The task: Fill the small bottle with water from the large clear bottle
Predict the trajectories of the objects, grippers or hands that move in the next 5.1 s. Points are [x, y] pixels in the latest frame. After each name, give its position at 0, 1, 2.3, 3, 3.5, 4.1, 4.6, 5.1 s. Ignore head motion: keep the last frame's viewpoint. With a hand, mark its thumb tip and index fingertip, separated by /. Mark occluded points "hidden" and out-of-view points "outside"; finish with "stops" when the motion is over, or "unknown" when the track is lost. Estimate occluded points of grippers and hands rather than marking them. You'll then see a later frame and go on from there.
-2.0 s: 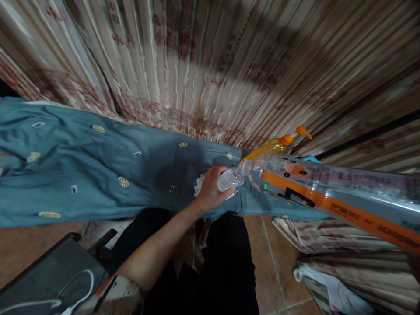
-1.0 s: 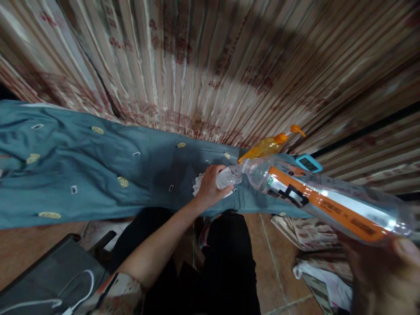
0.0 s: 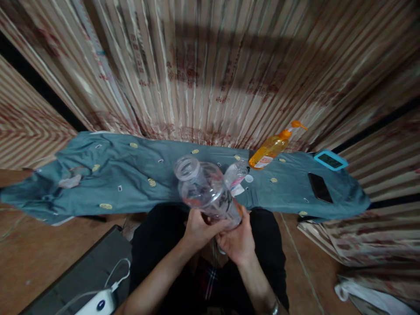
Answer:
large clear bottle with orange label: [210, 194] [188, 160] stops
black pump cap: [248, 169] [248, 169] [248, 169] [247, 168] [256, 155] [243, 161] stops
right hand: [237, 206]/[218, 206] [247, 213]/[234, 212] [246, 178]/[251, 175] [242, 167]/[245, 164] [252, 163]/[249, 155] [243, 168]/[237, 162] [243, 168]/[238, 159] [241, 166]/[241, 161]

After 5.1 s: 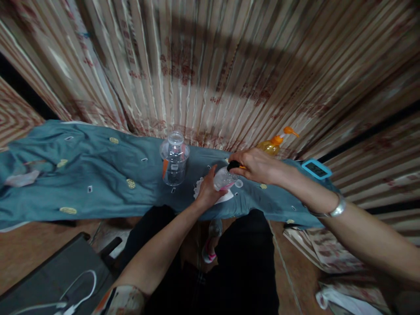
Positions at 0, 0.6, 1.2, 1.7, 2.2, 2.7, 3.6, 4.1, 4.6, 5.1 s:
right hand: [231, 171]/[231, 165] [230, 171]/[229, 161] [227, 169]/[234, 163] [231, 172]/[227, 161] [229, 172]/[230, 165] [225, 171]/[234, 163] [227, 171]/[232, 162] [226, 170]/[237, 167] [226, 170]/[236, 166] [241, 182]/[239, 179]

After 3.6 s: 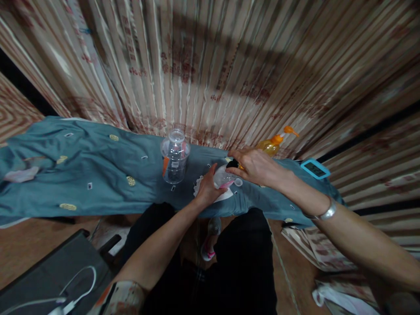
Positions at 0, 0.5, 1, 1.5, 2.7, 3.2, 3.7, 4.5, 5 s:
white tissue: [217, 192] [217, 192] [217, 192] [217, 192] hidden [226, 177] [221, 177] [226, 176] [230, 175]
left hand: [226, 189]/[218, 164] [226, 189]/[217, 164] [226, 189]/[217, 164] [226, 188]/[217, 164] [224, 185]/[215, 164] [220, 183]/[214, 164] [223, 189]/[213, 164] [226, 190]/[221, 161] [227, 188]/[205, 158]
right hand: [227, 170]/[232, 160] [227, 168]/[237, 165] [227, 168]/[237, 165] [241, 180]/[239, 178] unknown

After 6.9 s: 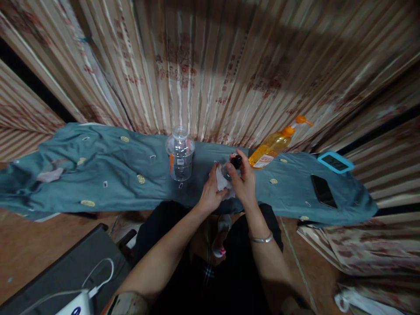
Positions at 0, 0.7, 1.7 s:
small clear bottle with pink label: [228, 171] [244, 173] [233, 172]
black pump cap: [236, 161] [262, 160] [242, 162]
right hand: [229, 165]/[235, 152] [240, 164]/[251, 156] [225, 173]/[232, 163]

